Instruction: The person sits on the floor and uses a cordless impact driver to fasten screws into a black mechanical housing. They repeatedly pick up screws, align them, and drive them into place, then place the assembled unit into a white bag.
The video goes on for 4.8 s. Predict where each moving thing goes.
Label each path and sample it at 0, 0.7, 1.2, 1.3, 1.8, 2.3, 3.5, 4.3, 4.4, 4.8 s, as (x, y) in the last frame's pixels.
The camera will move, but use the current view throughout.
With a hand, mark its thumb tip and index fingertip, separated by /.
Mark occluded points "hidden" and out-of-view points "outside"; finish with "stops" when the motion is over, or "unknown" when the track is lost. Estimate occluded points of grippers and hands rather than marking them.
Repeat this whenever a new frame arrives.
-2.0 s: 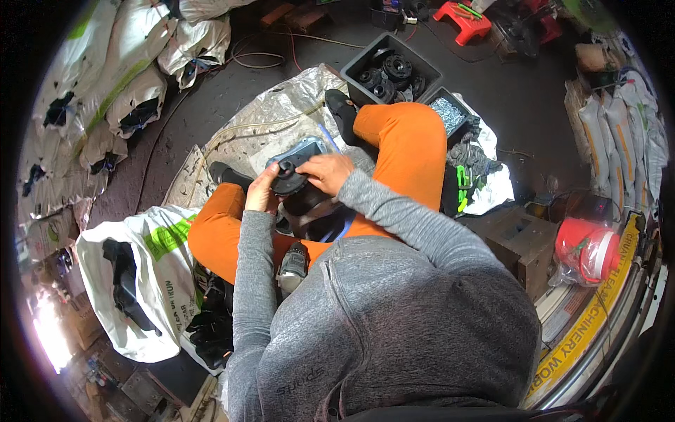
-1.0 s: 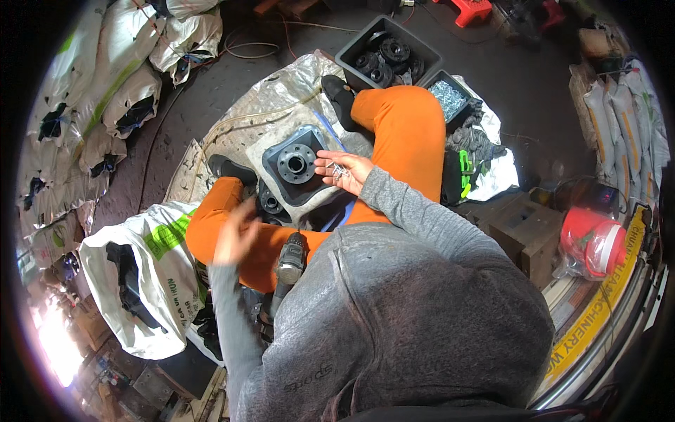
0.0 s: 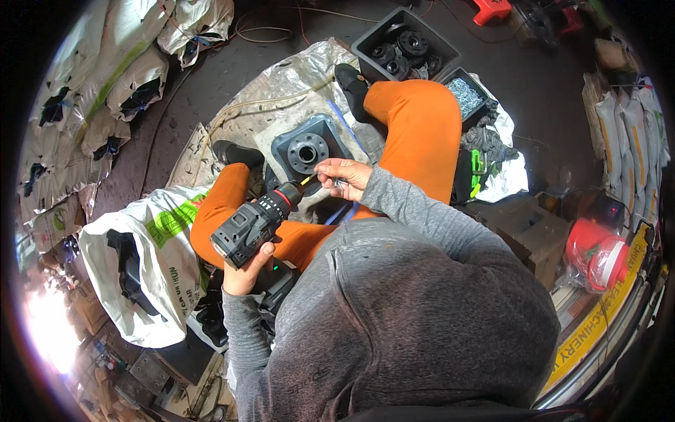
cordless impact driver: (255, 224) (269, 226) (251, 184) (254, 178) (250, 171) (258, 163) (270, 230) (261, 225) (260, 221) (275, 235)
left hand: (270, 247)/(263, 228) (289, 250)/(265, 209) (266, 201)/(257, 193) (269, 195)/(260, 187) (263, 189)/(250, 183) (271, 182)/(262, 182) (285, 244)/(275, 228) (281, 243)/(272, 230) (280, 243)/(271, 229) (290, 255)/(281, 241)
right hand: (323, 166)/(316, 170) (313, 165)/(309, 173) (312, 145)/(323, 151) (309, 146)/(319, 151) (304, 148)/(310, 157) (306, 151)/(314, 155) (342, 160)/(327, 160) (323, 166)/(306, 173) (321, 173)/(307, 175) (321, 179)/(314, 185)

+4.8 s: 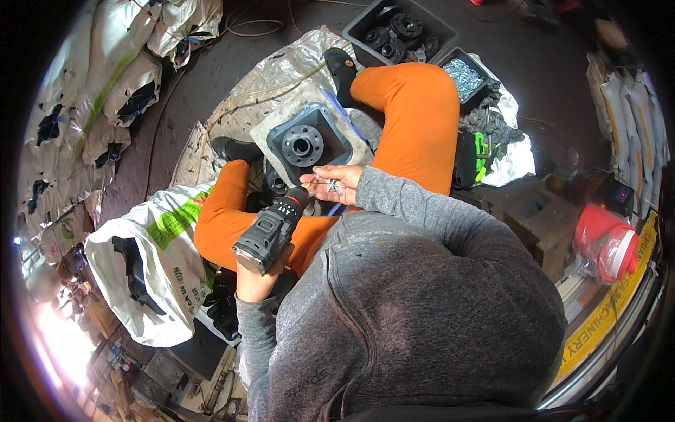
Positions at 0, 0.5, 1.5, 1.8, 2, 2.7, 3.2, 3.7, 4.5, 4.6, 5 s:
cordless impact driver: (270, 231) (273, 231) (261, 193) (267, 186) (271, 186) (260, 193) (280, 218) (269, 216) (276, 207) (280, 206) (276, 184)
handful of silver screws: (334, 187) (330, 190) hidden hidden hidden hidden (335, 166) (337, 168) (340, 173) hidden hidden
left hand: (288, 250)/(278, 236) (291, 248)/(275, 217) (272, 212)/(262, 194) (276, 205)/(266, 187) (276, 203)/(269, 184) (277, 212)/(267, 195) (297, 238)/(283, 212) (289, 240)/(280, 224) (289, 228)/(282, 201) (290, 226)/(284, 196) (287, 204)/(276, 181)
right hand: (317, 170)/(311, 176) (312, 173)/(306, 179) (315, 145)/(318, 152) (314, 146)/(317, 152) (313, 146)/(316, 151) (312, 144)/(316, 146) (331, 139)/(309, 154) (324, 149)/(310, 157) (319, 162)/(313, 163) (319, 164)/(313, 165) (320, 162)/(319, 164)

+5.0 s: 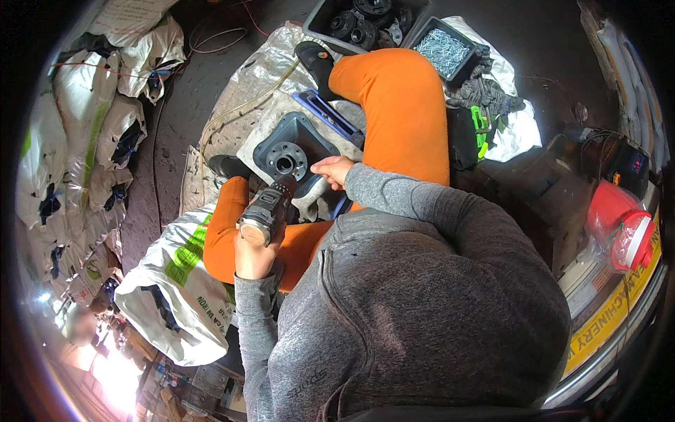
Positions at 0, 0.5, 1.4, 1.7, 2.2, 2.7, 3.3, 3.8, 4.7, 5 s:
cordless impact driver: (267, 211) (261, 212) (270, 218) (270, 229) (272, 239) (266, 243) (264, 245) (262, 225) (275, 203) (273, 205)
left hand: (281, 228)/(267, 207) (276, 232)/(265, 214) (283, 236)/(272, 218) (286, 245)/(271, 225) (288, 255)/(267, 228) (287, 257)/(277, 246) (284, 259)/(271, 242) (282, 240)/(267, 224) (282, 224)/(268, 192) (281, 227)/(269, 191)
right hand: (311, 170)/(312, 171) (308, 168)/(310, 176) (334, 146)/(337, 142) (333, 144)/(336, 140) (333, 129)/(339, 125) (304, 162)/(304, 166) (300, 167)/(300, 176) (303, 176)/(303, 180) (294, 182)/(303, 184) (293, 183)/(300, 185)

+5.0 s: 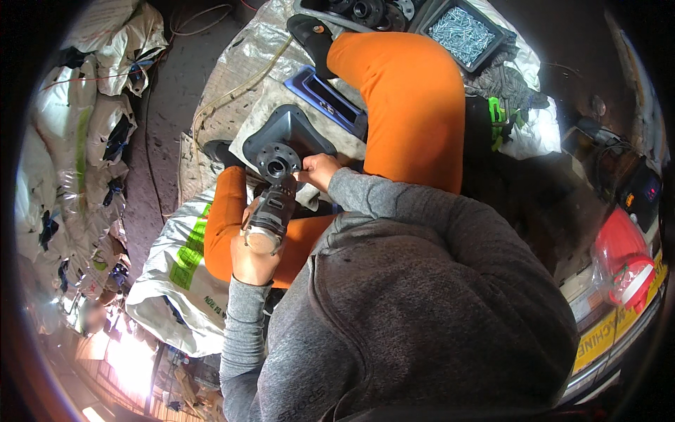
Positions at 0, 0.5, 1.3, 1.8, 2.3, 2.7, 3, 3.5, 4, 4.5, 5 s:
cordless impact driver: (271, 214) (270, 212) (272, 243) (274, 250) (268, 253) (257, 251) (256, 250) (258, 245) (241, 198) (246, 193) (247, 182)
handful of silver screws: hidden hidden (332, 167) (320, 173) (316, 172) (314, 184) (315, 180) (316, 173) hidden hidden hidden
left hand: (281, 236)/(265, 201) (282, 232)/(265, 201) (292, 264)/(278, 249) (294, 270)/(279, 255) (288, 270)/(278, 260) (279, 272)/(269, 260) (277, 272)/(267, 258) (273, 262)/(259, 238) (257, 217)/(248, 205) (256, 212)/(248, 193) (260, 204)/(250, 193)
right hand: (291, 176)/(300, 177) (292, 178)/(299, 174) (320, 158)/(305, 152) (303, 161)/(288, 161) (304, 153)/(289, 157) (294, 166)/(289, 174) (294, 166)/(292, 168) (292, 158)/(292, 164) (286, 154)/(296, 144) (286, 161)/(294, 153) (286, 154)/(295, 147)

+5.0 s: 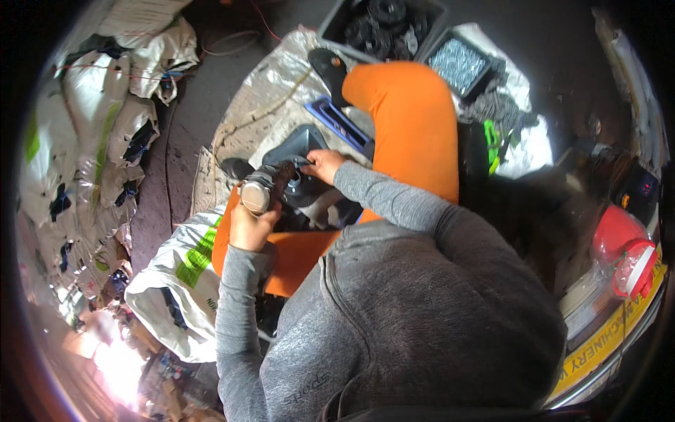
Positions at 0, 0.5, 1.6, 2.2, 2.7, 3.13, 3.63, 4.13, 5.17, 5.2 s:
cordless impact driver: (265, 188) (320, 269) (308, 267) (308, 267) (308, 267) (312, 268) (308, 267) (302, 264) (260, 277) (260, 276)
round black flange with holes: (295, 172) (284, 186) hidden hidden hidden hidden hidden hidden hidden hidden
square black housing: (298, 164) (271, 196) hidden hidden hidden hidden hidden hidden hidden hidden
square black housing: hidden hidden (184, 292) (267, 198) (301, 160) stops
round black flange with holes: hidden hidden hidden hidden (383, 42) (290, 161) (299, 152) (297, 156) (292, 169) (292, 169)
left hand: (275, 207)/(267, 196) (314, 294)/(286, 269) (180, 299)/(176, 308) (249, 225)/(242, 222) (285, 227)/(278, 213) (322, 281)/(293, 259) (320, 276)/(298, 253) (318, 275)/(303, 257) (286, 286)/(279, 272) (286, 286)/(279, 272)
right hand: (301, 171)/(309, 166) (290, 179)/(291, 171) (305, 141)/(295, 137) (385, 35)/(394, 35) (383, 35)/(396, 31) (295, 148)/(303, 141) (307, 145)/(316, 139) (309, 150)/(318, 148) (315, 190)/(307, 199) (315, 191)/(307, 200)

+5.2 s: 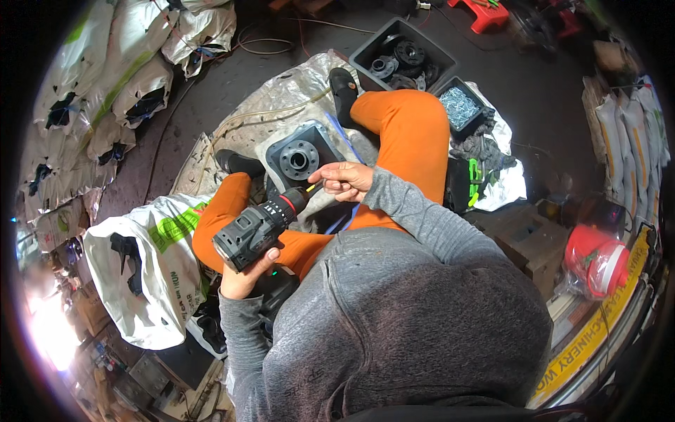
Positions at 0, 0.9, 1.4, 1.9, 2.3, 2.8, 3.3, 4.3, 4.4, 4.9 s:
cordless impact driver: (256, 229) (263, 235) (249, 206) (255, 199) (274, 207) (270, 209) (271, 189) (252, 201) (256, 213) (275, 228)
left hand: (277, 252)/(271, 238) (281, 262)/(264, 220) (266, 226)/(256, 208) (269, 221)/(260, 203) (288, 230)/(269, 198) (284, 235)/(265, 208) (279, 214)/(271, 189) (275, 221)/(266, 210) (276, 230)/(266, 219) (295, 245)/(278, 217)
right hand: (322, 173)/(311, 181) (310, 181)/(299, 194) (316, 146)/(319, 154) (302, 155)/(311, 161) (307, 165)/(318, 172) (307, 174)/(318, 181) (304, 159)/(313, 162) (310, 152)/(319, 153) (318, 150)/(319, 153) (322, 162)/(313, 159)

